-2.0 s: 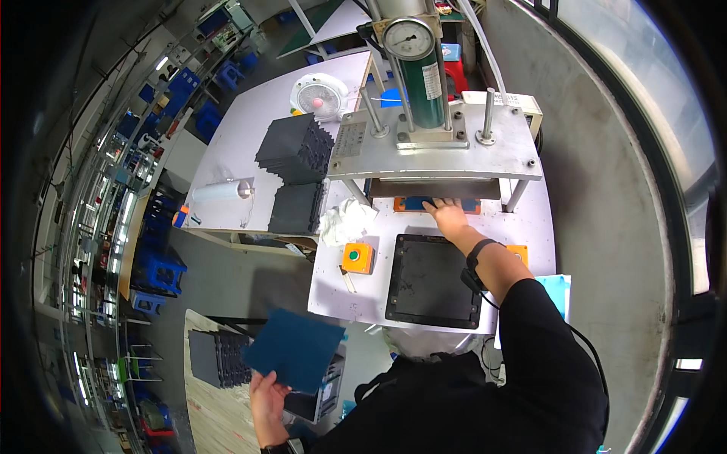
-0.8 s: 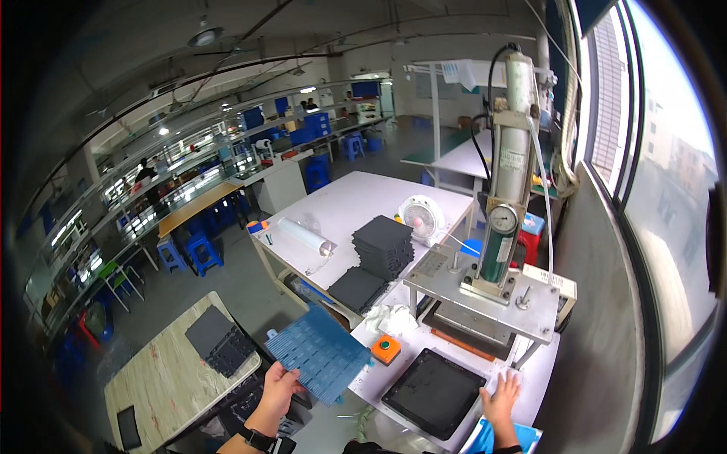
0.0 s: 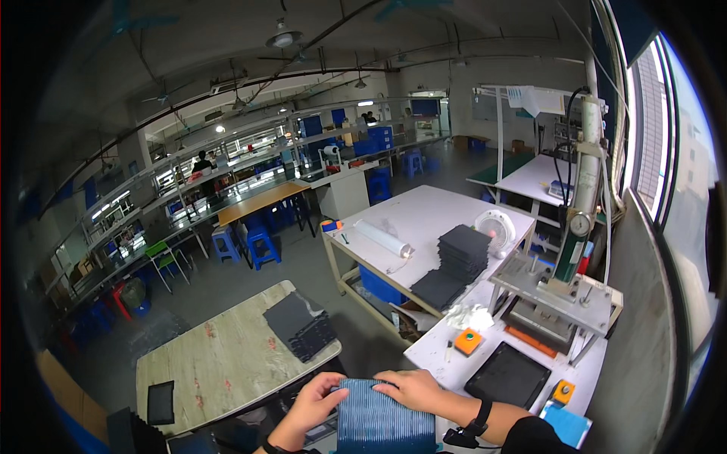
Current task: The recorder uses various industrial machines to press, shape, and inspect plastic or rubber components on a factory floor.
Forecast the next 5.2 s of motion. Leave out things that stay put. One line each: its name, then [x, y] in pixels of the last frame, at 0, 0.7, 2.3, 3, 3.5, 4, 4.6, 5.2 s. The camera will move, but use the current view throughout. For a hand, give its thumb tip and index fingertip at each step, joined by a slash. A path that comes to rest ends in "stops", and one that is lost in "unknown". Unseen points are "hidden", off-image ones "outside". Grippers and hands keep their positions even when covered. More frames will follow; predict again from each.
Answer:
ribbed dark gray sheet: [386, 418] [354, 422] [388, 425] [395, 432] [391, 415] [375, 405] [336, 419] [347, 422]
blue protective film: [386, 418] [354, 422] [388, 442] [394, 446] [397, 438] [386, 427] [348, 415] [368, 415]
left hand: [344, 392]/[342, 377] [311, 397]/[298, 400] [344, 423]/[354, 394] [356, 436]/[377, 416] [350, 439]/[376, 427] [349, 434]/[369, 416] [326, 377]/[338, 366] [351, 368]/[390, 370]
right hand: [378, 386]/[384, 379] [333, 397]/[337, 388] [361, 424]/[355, 415] [392, 424]/[391, 416] [424, 408]/[412, 399] [401, 426]/[400, 419] [345, 418]/[343, 415] [356, 428]/[352, 428]

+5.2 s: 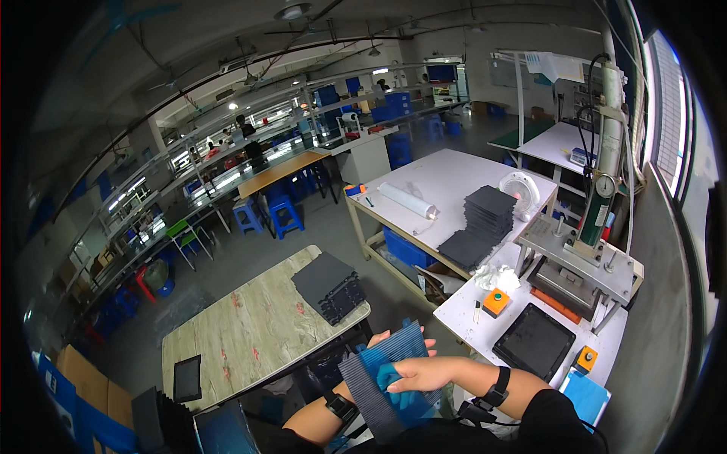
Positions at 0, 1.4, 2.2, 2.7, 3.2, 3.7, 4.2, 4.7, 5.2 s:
ribbed dark gray sheet: [381, 384] [355, 380] hidden hidden hidden outside outside outside outside
blue protective film: [402, 375] [492, 366] [357, 442] outside hidden hidden hidden hidden hidden
left hand: [385, 327]/[423, 328] [319, 340]/[352, 334] outside unknown
right hand: [390, 388]/[386, 389] [511, 365]/[507, 359] [371, 433]/[369, 433] outside outside outside outside outside outside

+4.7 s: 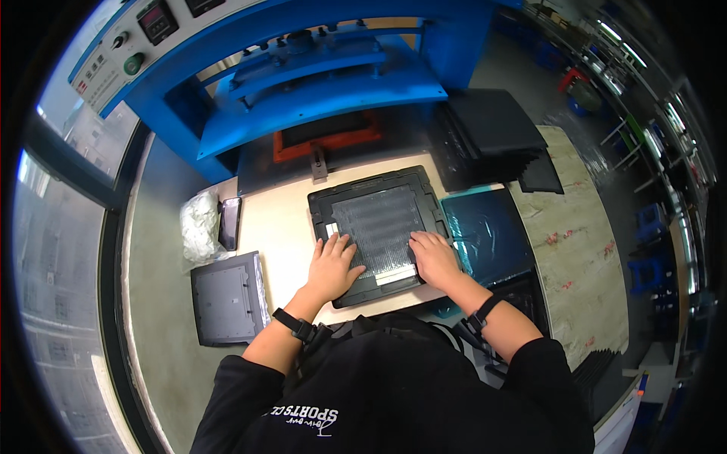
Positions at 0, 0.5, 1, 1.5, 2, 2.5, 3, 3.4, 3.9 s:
blue protective film: [486, 235] [486, 235] [474, 225] [468, 221] [495, 191] [459, 259] [438, 327] [432, 324] [405, 281]
left hand: [363, 269]/[353, 244] [326, 239]/[319, 235] [350, 239]/[345, 231] [364, 240]/[358, 235] [388, 241]/[393, 207] [432, 260]/[445, 249] [448, 325]/[472, 307] [435, 324]/[445, 312] [406, 294]/[409, 281]
right hand: [418, 253]/[412, 241] [462, 248]/[471, 233] [447, 268]/[463, 254] [457, 248]/[462, 247] [509, 197]/[502, 200] [468, 272]/[476, 247] [452, 337]/[467, 320] [462, 344]/[478, 322] [439, 408]/[441, 410]

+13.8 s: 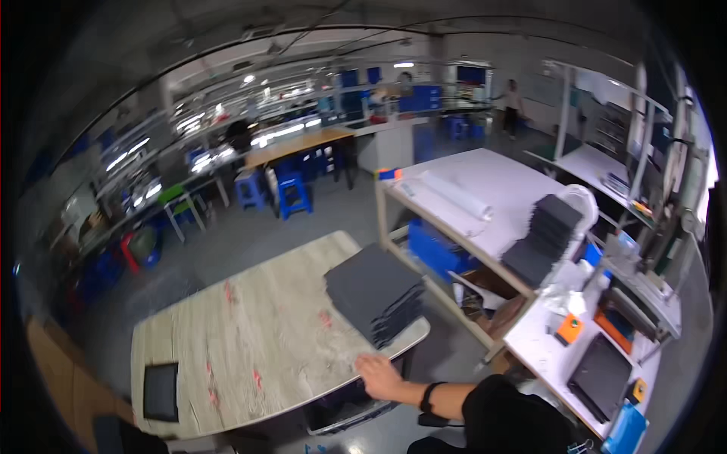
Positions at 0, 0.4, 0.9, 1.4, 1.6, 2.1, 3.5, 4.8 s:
right hand: [367, 380]/[358, 364] outside outside outside outside outside [188, 407]/[187, 414] outside

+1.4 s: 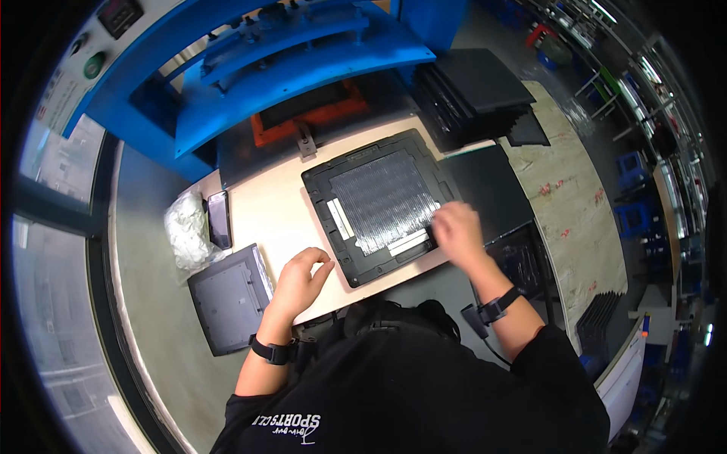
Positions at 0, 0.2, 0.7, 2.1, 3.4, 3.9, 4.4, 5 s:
smooth dark gray sheet: [488, 191] [488, 191] [488, 191] [551, 181] [481, 193] [481, 193] [481, 193] [541, 199]
blue protective film: hidden hidden hidden [490, 136] [533, 246] hidden hidden hidden
left hand: [331, 265]/[327, 261] [330, 259]/[328, 251] [377, 220]/[373, 214] [484, 135]/[483, 135] [510, 203]/[510, 191] [377, 172]/[375, 172] [326, 207]/[326, 207] [461, 219]/[455, 210]
right hand: [441, 225]/[441, 218] [472, 246]/[483, 217] [467, 248]/[471, 227] [600, 221]/[589, 212] [530, 250]/[531, 248] [419, 259]/[421, 260] [492, 261]/[484, 260] [583, 221]/[580, 227]

